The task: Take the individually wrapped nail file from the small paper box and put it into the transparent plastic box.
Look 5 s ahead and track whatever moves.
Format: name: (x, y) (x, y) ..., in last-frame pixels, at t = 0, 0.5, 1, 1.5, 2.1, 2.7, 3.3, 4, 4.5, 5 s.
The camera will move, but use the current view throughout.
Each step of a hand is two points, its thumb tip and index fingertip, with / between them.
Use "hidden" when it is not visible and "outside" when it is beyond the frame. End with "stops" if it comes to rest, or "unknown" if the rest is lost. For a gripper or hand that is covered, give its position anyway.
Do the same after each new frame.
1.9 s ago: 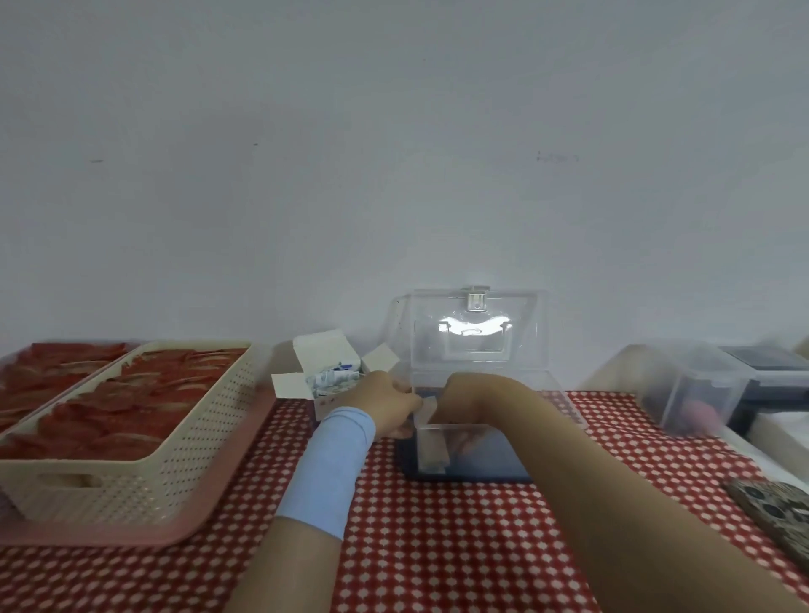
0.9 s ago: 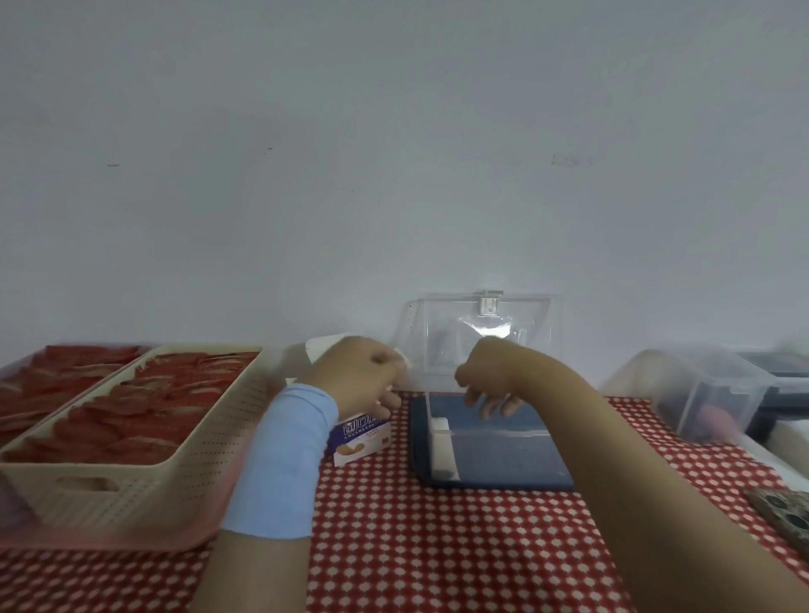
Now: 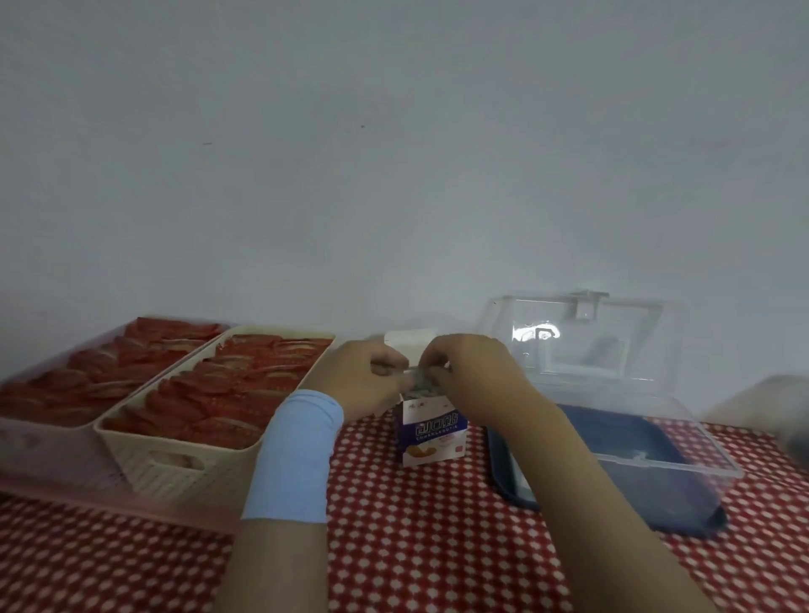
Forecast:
bunch of white wrapped nail files: hidden (430, 351) (440, 355) (435, 347) (424, 335) (420, 336) (390, 343) (409, 342) (441, 344) (434, 336)
left hand: (425, 376)/(412, 367) (423, 354)/(423, 349) (415, 333)/(411, 316) (419, 310)/(447, 330) (417, 319)/(437, 318) (414, 318)/(433, 319) (404, 331)/(391, 329) (418, 326)/(411, 332) (434, 316)/(453, 321) (431, 326)/(449, 331)
right hand: (427, 363)/(419, 366) (439, 335)/(439, 347) (451, 338)/(451, 347) (444, 329)/(432, 301) (405, 404)/(425, 340) (410, 381)/(421, 344) (434, 368)/(429, 369) (469, 314)/(460, 317) (440, 313)/(444, 281) (407, 390)/(443, 351)

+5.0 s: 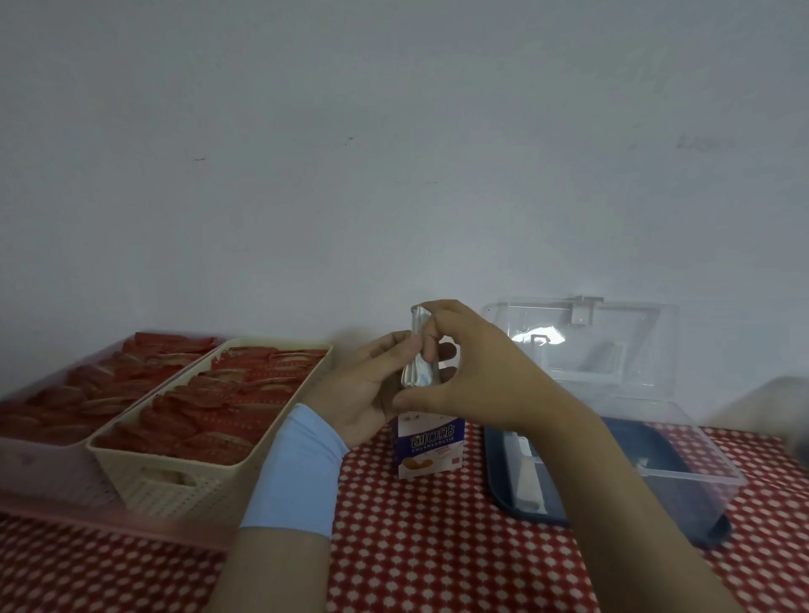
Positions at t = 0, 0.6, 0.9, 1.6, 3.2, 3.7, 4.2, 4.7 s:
bunch of white wrapped nail files: (421, 348) (430, 373) (454, 370) (533, 376) (558, 483) (550, 486) stops
left hand: (419, 337)/(440, 341) (428, 366)/(449, 360) (447, 370)/(448, 363) (532, 378)/(527, 366) (519, 426)/(518, 448) (437, 352)/(449, 361) (421, 425)/(417, 368) (416, 347)/(418, 346)
right hand: (396, 402)/(431, 362) (440, 354)/(425, 350) (460, 349)/(451, 351) (528, 364)/(525, 377) (565, 461)/(571, 474) (538, 353)/(533, 369) (429, 373)/(424, 370) (428, 331)/(422, 323)

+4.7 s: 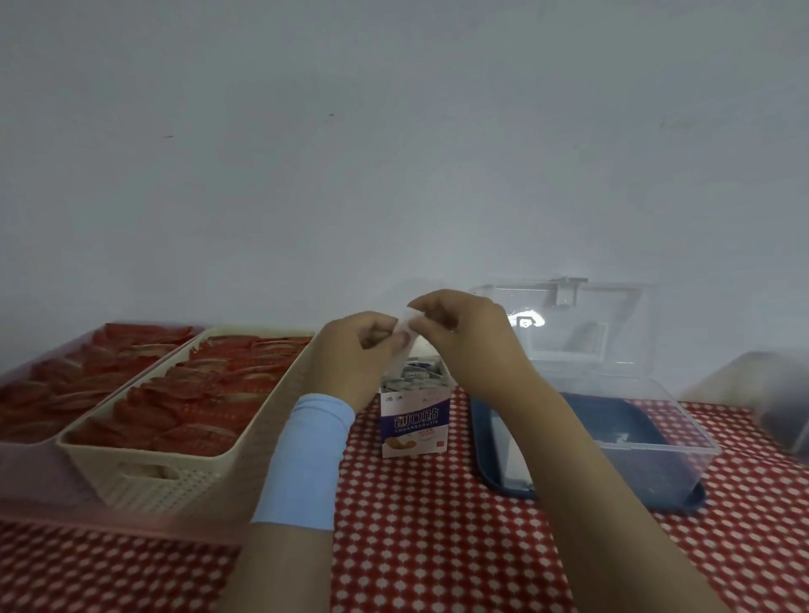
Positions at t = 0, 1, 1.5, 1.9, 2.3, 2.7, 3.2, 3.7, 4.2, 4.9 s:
bunch of white and blue wrapped nail files: (402, 341) (374, 331) (389, 328) (410, 344) (403, 354) (381, 339) (396, 338) (383, 335) (362, 333) (406, 348)
left hand: (404, 331)/(406, 329) (365, 320)/(370, 319) (384, 317)/(388, 319) (397, 309)/(417, 324) (400, 326)/(422, 330) (385, 322)/(386, 330) (395, 315)/(406, 322) (380, 321)/(391, 323) (356, 318)/(364, 322) (396, 320)/(423, 324)
right hand: (415, 314)/(409, 306) (434, 347)/(422, 345) (436, 304)/(424, 309) (423, 308)/(411, 306) (419, 307)/(418, 270) (421, 359)/(439, 363) (416, 309)/(421, 312) (428, 339)/(436, 332) (436, 320)/(433, 321) (403, 312)/(402, 291)

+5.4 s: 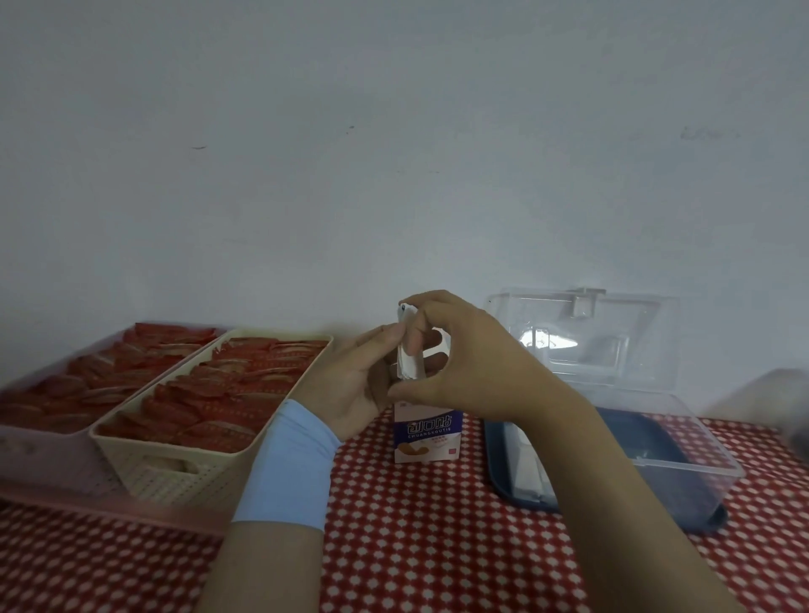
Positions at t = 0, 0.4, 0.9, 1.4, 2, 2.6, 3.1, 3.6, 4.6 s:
bunch of white and blue wrapped nail files: (408, 344) (408, 346) (417, 367) (441, 344) (552, 366) (591, 469) (579, 476) stops
left hand: (403, 322)/(431, 324) (413, 331)/(436, 333) (415, 353)/(441, 349) (440, 347)/(440, 339) (520, 365)/(517, 363) (518, 405)/(507, 437) (517, 408)/(504, 435) (480, 358)/(489, 378) (421, 370)/(413, 343)
right hand: (390, 395)/(410, 353) (392, 401)/(410, 349) (437, 339)/(426, 338) (457, 324)/(451, 312) (556, 361)/(562, 373) (586, 460)/(598, 452) (597, 458)/(606, 461) (593, 389)/(592, 399) (430, 362)/(420, 361)

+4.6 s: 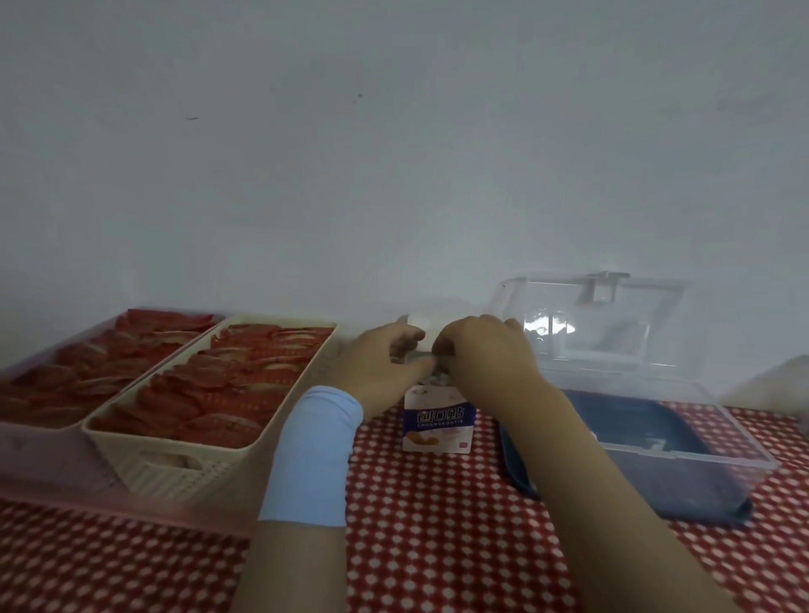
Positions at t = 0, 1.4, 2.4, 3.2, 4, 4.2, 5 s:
bunch of white wrapped nail files: hidden (380, 322) (409, 322) (436, 329) (437, 337) (455, 344) (591, 354)
left hand: (435, 358)/(425, 330) (388, 309)/(390, 314) (416, 305)/(421, 317) (428, 305)/(455, 309) (433, 320)/(457, 318) (451, 335)/(475, 330) (560, 353)/(560, 352)
right hand: (443, 350)/(431, 349) (425, 349)/(411, 352) (464, 288)/(449, 295) (418, 396)/(439, 338) (438, 311)/(443, 296) (458, 317)/(443, 300) (580, 351)/(577, 356)

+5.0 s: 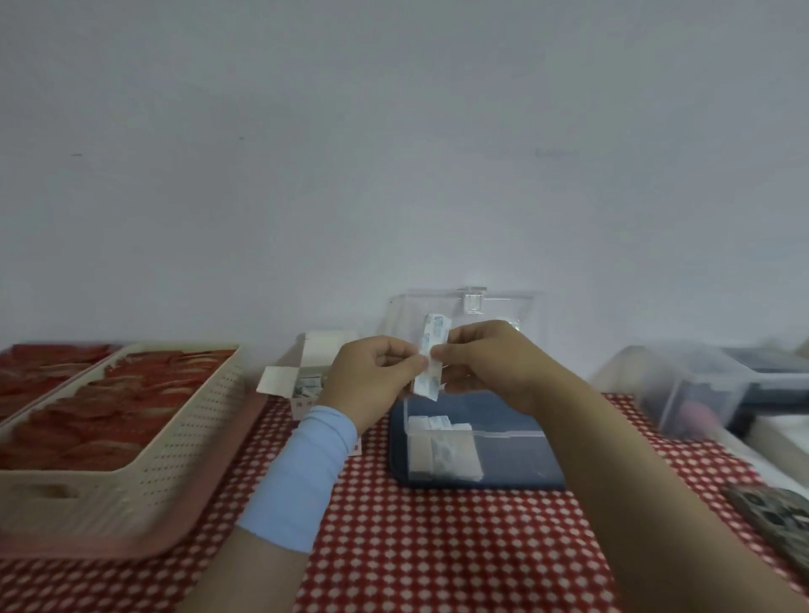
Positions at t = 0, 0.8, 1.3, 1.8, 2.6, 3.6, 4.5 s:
bunch of white wrapped nail files: (431, 356) (467, 442) stops
left hand: (419, 357)/(420, 357) (414, 399)/(402, 427) (415, 399)/(403, 426) (324, 340)/(335, 341) (312, 359)/(322, 343) (285, 321)/(297, 311) (330, 343)/(348, 350)
right hand: (434, 354)/(432, 359) (472, 435)/(478, 435) (476, 438)/(482, 438) (413, 334)/(411, 345) (334, 372)/(328, 375) (351, 307)/(343, 313) (340, 312)/(326, 302)

